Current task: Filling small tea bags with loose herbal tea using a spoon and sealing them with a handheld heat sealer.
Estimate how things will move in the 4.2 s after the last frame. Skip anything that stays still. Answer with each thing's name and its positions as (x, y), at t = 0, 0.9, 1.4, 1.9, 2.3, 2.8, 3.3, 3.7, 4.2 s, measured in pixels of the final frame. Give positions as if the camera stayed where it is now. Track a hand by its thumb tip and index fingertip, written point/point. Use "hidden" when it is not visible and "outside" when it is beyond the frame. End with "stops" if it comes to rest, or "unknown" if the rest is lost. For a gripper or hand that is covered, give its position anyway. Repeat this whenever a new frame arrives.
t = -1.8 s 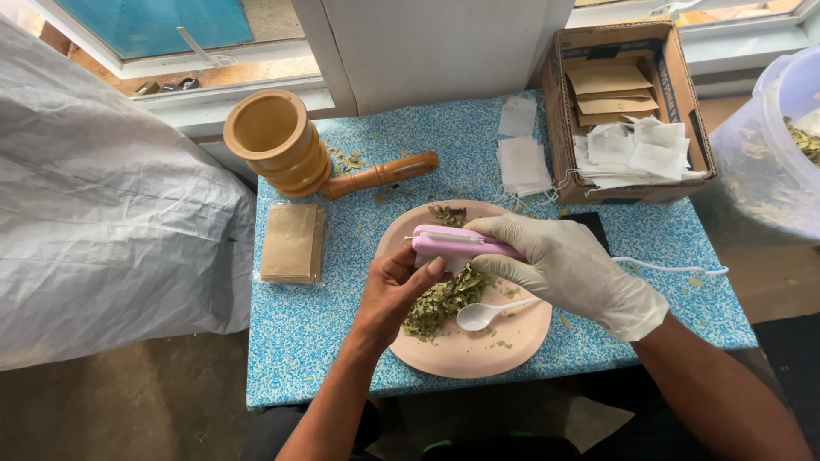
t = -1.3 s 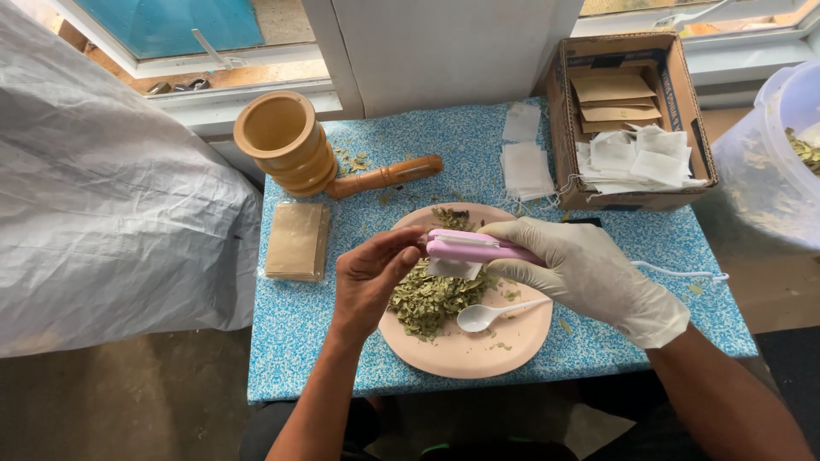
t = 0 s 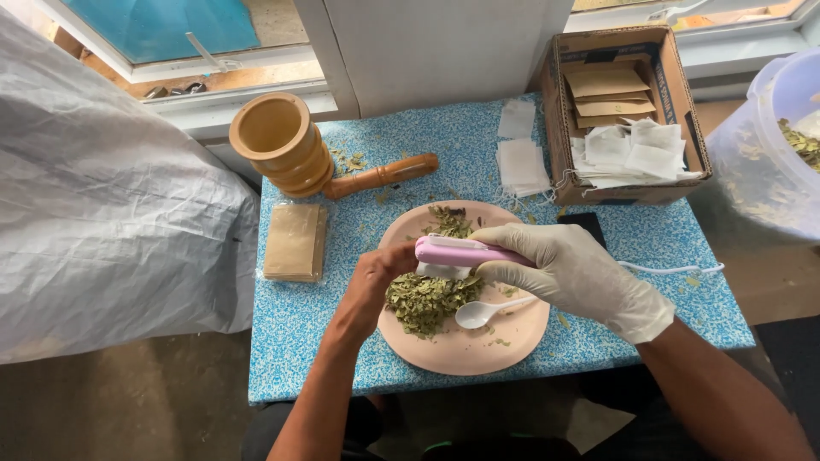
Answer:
left hand: (394, 245)/(431, 245) (437, 266)/(440, 244) (443, 263)/(447, 245) (444, 261)/(448, 250) (443, 264)/(448, 253) (449, 269)/(449, 256) (449, 268)/(449, 254) (447, 265)/(446, 249) (434, 258)/(437, 242)

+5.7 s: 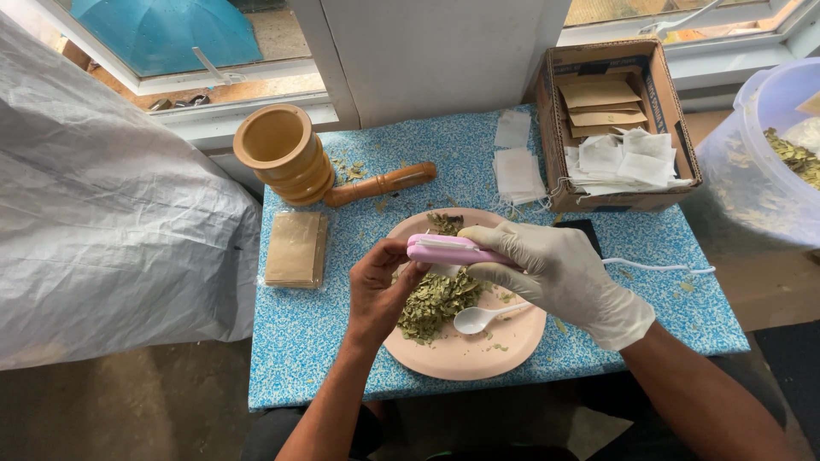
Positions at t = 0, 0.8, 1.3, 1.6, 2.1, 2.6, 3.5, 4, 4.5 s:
pink handheld heat sealer: (471, 252) (472, 253) (474, 251) (474, 251) (476, 251) (476, 252) (496, 211) stops
small white tea bag: (443, 269) (445, 269) (446, 270) (446, 269) (447, 269) (447, 269) (465, 226) stops
left hand: (428, 263)/(423, 250) (434, 264)/(426, 253) (431, 262)/(431, 251) (431, 262)/(428, 251) (432, 262)/(427, 253) (432, 262)/(427, 253) (453, 220)/(452, 214) (463, 222)/(457, 213) (456, 224)/(457, 212)
right hand: (473, 266)/(464, 236) (470, 270)/(463, 229) (466, 271)/(460, 227) (469, 269)/(462, 228) (468, 269)/(462, 230) (470, 272)/(463, 231) (492, 228)/(488, 195) (498, 224)/(494, 189) (494, 229)/(491, 192)

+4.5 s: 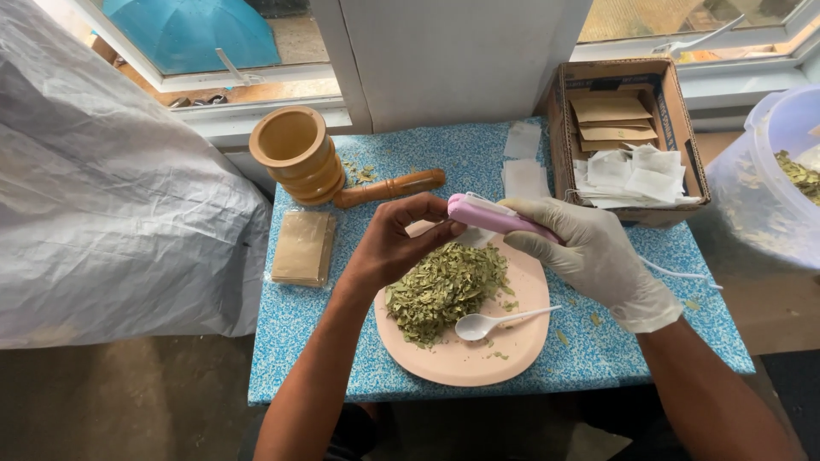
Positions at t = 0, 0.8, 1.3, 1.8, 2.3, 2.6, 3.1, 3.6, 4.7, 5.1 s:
pink handheld heat sealer: (505, 222) (511, 220) (509, 220) (509, 216) (509, 217) (509, 217) (509, 217) (509, 216) (515, 221) (620, 233)
small white tea bag: (474, 236) (481, 237) (479, 237) (478, 231) (478, 232) (478, 232) (478, 232) (478, 232) (477, 235) (465, 202)
left hand: (463, 231)/(464, 219) (471, 230)/(471, 218) (471, 228)/(470, 214) (466, 221)/(466, 209) (464, 221)/(464, 209) (462, 221)/(466, 209) (464, 220)/(466, 208) (464, 222)/(468, 209) (468, 223)/(468, 215) (450, 209)/(449, 203)
right hand: (500, 237)/(499, 200) (510, 232)/(508, 193) (507, 236)/(507, 197) (510, 230)/(509, 189) (507, 230)/(505, 191) (505, 230)/(503, 191) (506, 230)/(504, 191) (509, 228)/(504, 191) (515, 238)/(514, 196) (620, 254)/(619, 208)

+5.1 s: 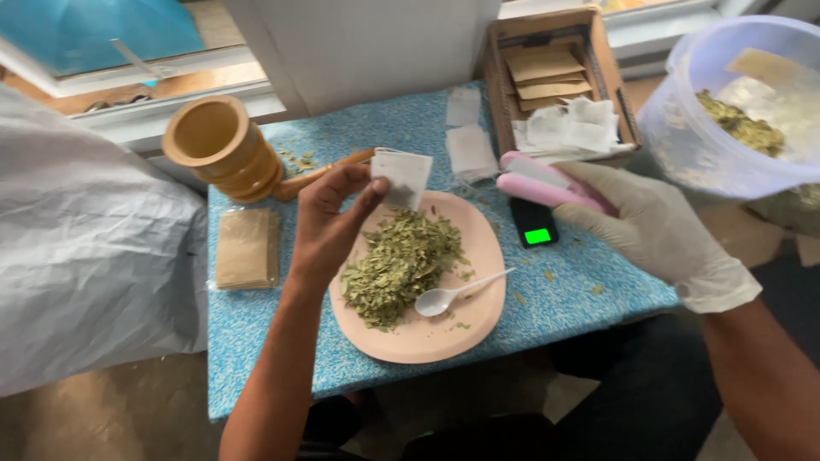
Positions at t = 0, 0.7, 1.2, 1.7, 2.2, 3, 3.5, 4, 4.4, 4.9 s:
pink handheld heat sealer: (559, 190) (611, 231) (611, 239) stops
small white tea bag: (401, 178) (378, 201) (393, 215) (396, 226) (386, 224) (521, 110) (542, 123) (553, 126) (562, 128) (562, 128)
left hand: (385, 188)/(386, 181) (366, 212)/(368, 204) (374, 223)/(374, 218) (379, 234)/(380, 225) (380, 228)/(377, 219) (354, 215)/(352, 184) (335, 208)/(333, 180) (329, 210)/(329, 183) (330, 204)/(328, 176) (324, 201)/(327, 176)
right hand: (560, 210)/(556, 164) (603, 248)/(617, 217) (610, 227)/(613, 217) (387, 240)/(370, 171) (385, 223)/(374, 203) (538, 104)/(532, 111) (541, 135)/(567, 157) (497, 116)/(498, 117) (476, 155)/(479, 142) (487, 167)/(494, 159)

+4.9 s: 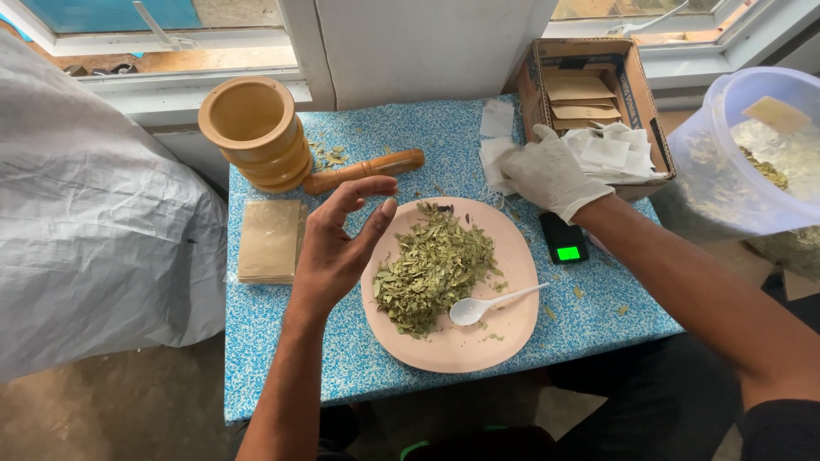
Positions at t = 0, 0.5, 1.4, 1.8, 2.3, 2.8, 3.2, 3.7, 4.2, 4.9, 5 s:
small white tea bag: (497, 164) (499, 164) (460, 250) (478, 245) (478, 235) (489, 248) (486, 259) (476, 270) (416, 255) (386, 252) (386, 251)
white plastic spoon: (487, 305) (487, 305) (487, 305) (487, 305) (487, 305) (487, 305) (487, 305) (487, 305) (483, 305) (460, 351) (449, 357)
left hand: (395, 200)/(395, 174) (396, 201)/(396, 174) (467, 259)/(456, 208) (463, 242)/(462, 234) (448, 234)/(455, 227) (482, 268)/(483, 216) (487, 294)/(487, 232) (465, 292)/(468, 251) (416, 277)/(414, 232) (405, 265)/(398, 227) (406, 266)/(399, 226)
right hand: (510, 180)/(517, 172) (513, 178)/(520, 165) (451, 240)/(455, 239) (491, 214)/(482, 235) (487, 258)/(472, 227) (481, 254)/(485, 249) (480, 258)/(488, 259) (477, 273)/(481, 271) (513, 305)/(511, 287) (486, 347)/(481, 345) (475, 357)/(470, 348)

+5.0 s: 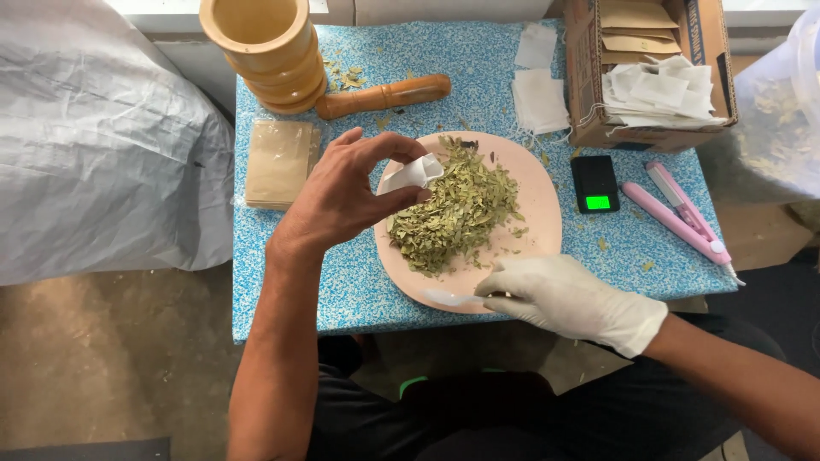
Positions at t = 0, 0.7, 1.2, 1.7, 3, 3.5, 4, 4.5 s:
small white tea bag: (410, 175) (411, 184) (422, 197) (442, 209) (449, 203) (468, 207) (471, 206) (464, 200)
white plastic spoon: (461, 300) (465, 255) (493, 238) (538, 189) (572, 164) (566, 169) (549, 180) (521, 167)
left hand: (427, 200)/(423, 155) (422, 205)/(423, 165) (432, 218)/(438, 180) (448, 230)/(454, 197) (465, 228)/(462, 190) (483, 234)/(483, 189) (488, 235)/(489, 187) (485, 220)/(489, 149)
right hand: (489, 302)/(484, 293) (481, 262)/(486, 255) (512, 241)/(510, 236) (572, 193)/(564, 176) (618, 153)/(591, 137) (612, 156)/(577, 142) (580, 162)/(558, 161) (615, 109)/(590, 154)

